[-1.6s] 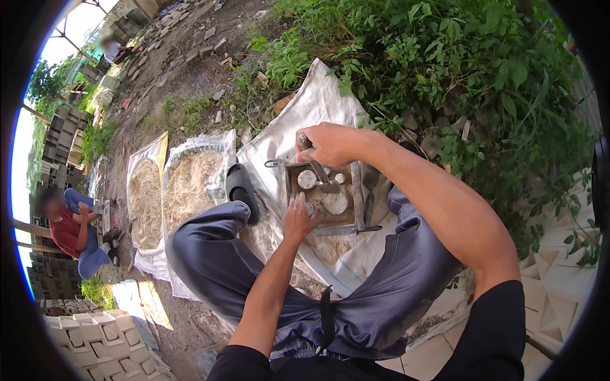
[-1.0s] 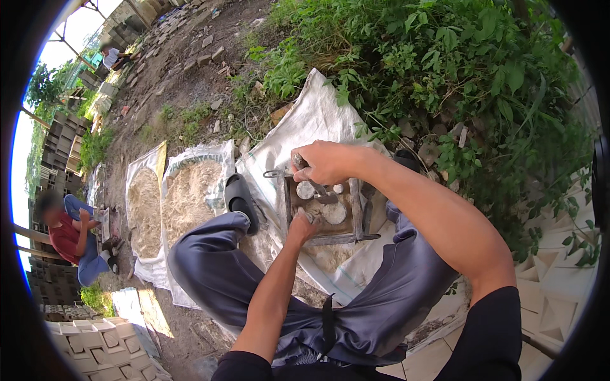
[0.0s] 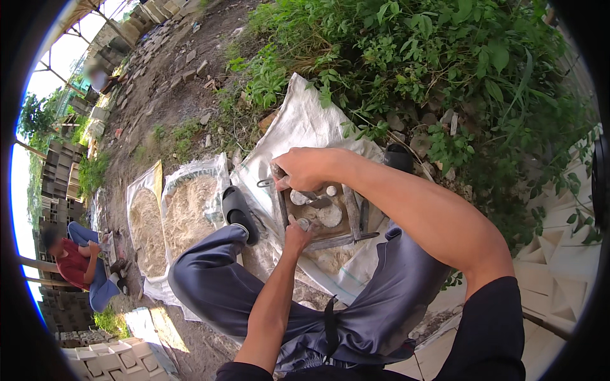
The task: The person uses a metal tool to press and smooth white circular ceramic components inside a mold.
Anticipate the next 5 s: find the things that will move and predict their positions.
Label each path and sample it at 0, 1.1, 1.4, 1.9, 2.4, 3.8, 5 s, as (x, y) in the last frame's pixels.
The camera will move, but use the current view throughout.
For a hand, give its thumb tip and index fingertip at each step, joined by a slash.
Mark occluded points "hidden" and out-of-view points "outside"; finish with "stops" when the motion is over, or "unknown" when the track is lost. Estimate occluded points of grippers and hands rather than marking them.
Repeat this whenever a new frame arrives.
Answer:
metal tamping tool with flat head: (301, 191) (302, 193) (302, 191) (303, 194) (310, 210) (332, 238) (295, 237)
left hand: (316, 225)/(291, 217) (335, 237)/(323, 235) (349, 234)/(336, 241) (333, 237)/(326, 238) (316, 223)/(311, 227) (286, 217)/(283, 222) (284, 214)/(291, 217)
right hand: (279, 190)/(284, 180) (276, 192)/(281, 181) (287, 189)/(289, 181) (277, 190)/(295, 192) (291, 180)/(313, 203) (333, 233)/(341, 248) (300, 218)/(304, 238)

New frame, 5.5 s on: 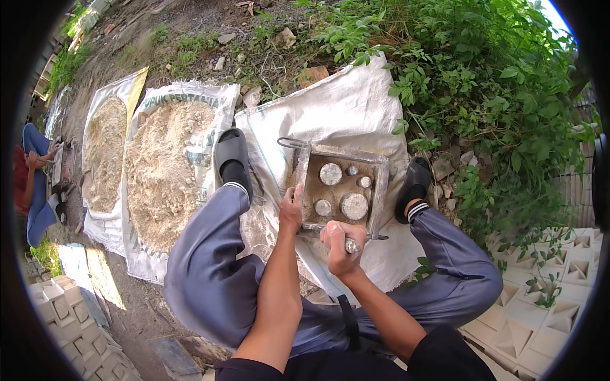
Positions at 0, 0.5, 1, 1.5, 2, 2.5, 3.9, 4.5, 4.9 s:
metal tamping tool with flat head: (338, 238) (352, 246) (391, 249) (384, 248) (353, 240) (334, 245) (386, 247) (365, 246) (359, 247)
left hand: (297, 187)/(298, 192) (295, 187)/(294, 194) (294, 186)/(290, 196) (292, 185)/(291, 193) (292, 184)/(294, 195) (294, 186)/(296, 192) (296, 186)/(285, 195) (298, 185)/(291, 195) (296, 187)/(294, 193)
right hand: (329, 221)/(329, 244) (355, 237)/(353, 261) (387, 237)/(384, 256) (385, 236)/(383, 256) (358, 236)/(359, 257) (328, 236)/(330, 252) (383, 240)/(382, 257) (363, 245)/(366, 258) (359, 241)/(358, 257)

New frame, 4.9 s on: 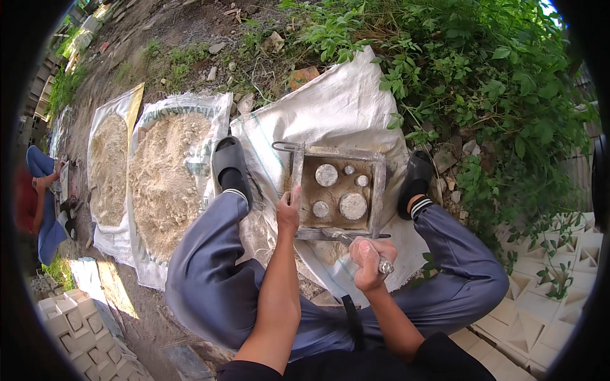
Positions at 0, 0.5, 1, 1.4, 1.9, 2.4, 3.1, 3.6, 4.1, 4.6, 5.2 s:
metal tamping tool with flat head: (356, 248) (333, 251) (349, 246) (371, 248) (392, 250) (367, 255) (393, 229) (380, 192) (391, 191) (385, 189) (380, 187)
left hand: (296, 189)/(296, 195) (297, 188)/(298, 197) (295, 187)/(296, 199) (294, 187)/(295, 197) (292, 188)/(294, 196) (294, 188)/(295, 198) (298, 185)/(295, 194) (293, 162)/(284, 159) (315, 211)/(308, 187) (330, 217)/(325, 193) (326, 211)/(318, 193)
right hand: (355, 242)/(356, 258) (328, 244)/(330, 258) (350, 242)/(352, 259) (376, 243)/(375, 263) (394, 240)/(391, 261) (360, 246)/(362, 261) (391, 206)/(391, 237) (373, 171)/(377, 181) (392, 187)/(387, 178) (384, 187)/(381, 177) (379, 181)/(378, 172)

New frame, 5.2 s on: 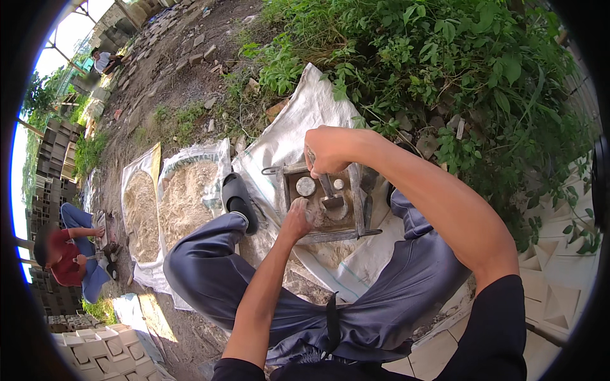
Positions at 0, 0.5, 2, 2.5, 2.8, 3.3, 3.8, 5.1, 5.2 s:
left hand: (319, 220)/(311, 206) (307, 232)/(288, 213) (362, 232)/(346, 219) (341, 236)/(329, 227) (343, 233)/(325, 220) (334, 234)/(323, 235) (303, 223)/(297, 216) (355, 231)/(343, 217) (352, 233)/(340, 219)
right hand: (321, 177)/(321, 170) (316, 183)/(319, 174) (315, 182)/(316, 174) (316, 183)/(316, 174) (316, 184)/(316, 173) (312, 183)/(312, 177) (310, 185)/(310, 176) stops

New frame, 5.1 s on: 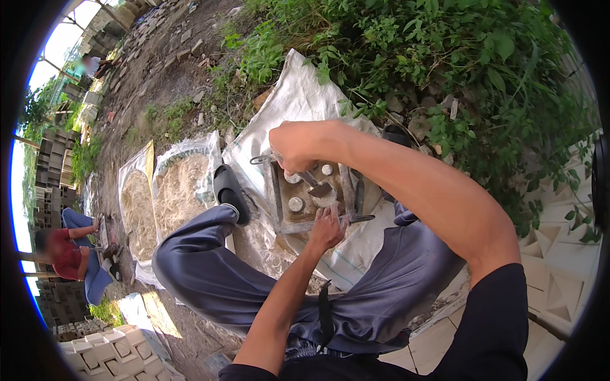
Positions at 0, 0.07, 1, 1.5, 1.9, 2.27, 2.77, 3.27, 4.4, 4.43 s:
left hand: (347, 217)/(336, 203) (345, 220)/(332, 205) (309, 222)/(292, 210) (294, 215)/(282, 201) (314, 216)/(294, 215) (317, 215)/(296, 225) (316, 219)/(293, 205) (314, 218)/(291, 201) (308, 209)/(290, 194) (308, 206)/(291, 194)

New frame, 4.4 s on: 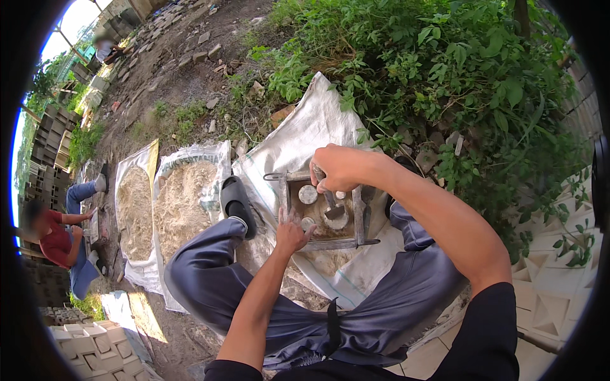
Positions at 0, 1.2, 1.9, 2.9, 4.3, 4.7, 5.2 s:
left hand: (317, 227)/(300, 213) (310, 230)/(310, 216) (316, 233)/(318, 220) (355, 246)/(345, 233) (312, 244)/(296, 221) (323, 243)/(305, 242) (321, 241)/(310, 239)

